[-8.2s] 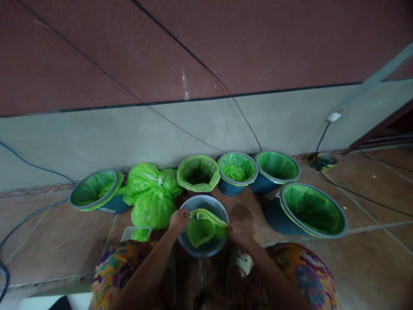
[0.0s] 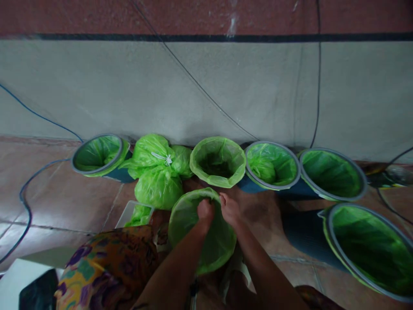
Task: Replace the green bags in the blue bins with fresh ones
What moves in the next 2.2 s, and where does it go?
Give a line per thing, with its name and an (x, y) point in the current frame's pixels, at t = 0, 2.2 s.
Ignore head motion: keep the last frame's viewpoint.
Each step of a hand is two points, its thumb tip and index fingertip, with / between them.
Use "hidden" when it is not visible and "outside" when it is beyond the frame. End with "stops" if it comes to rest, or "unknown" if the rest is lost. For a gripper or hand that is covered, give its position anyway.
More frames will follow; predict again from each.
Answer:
left hand: (213, 202)/(213, 202) (208, 220)/(208, 219)

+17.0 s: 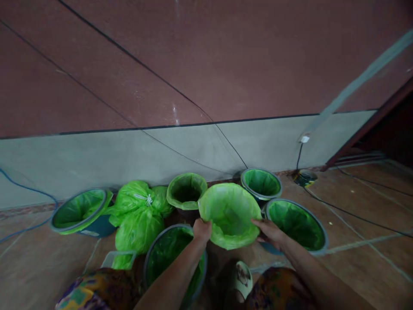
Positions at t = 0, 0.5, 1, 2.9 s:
fresh green bin bag: (230, 215) (235, 209) (227, 184) (221, 186)
pale lavender plastic bin: (230, 219) (234, 216) (225, 192) (220, 192)
left hand: (208, 223)/(209, 226) (216, 219)/(216, 221) (217, 207)/(217, 214) (157, 262)/(152, 256)
right hand: (250, 219)/(251, 222) (247, 222)/(247, 222) (233, 197)/(235, 196) unknown

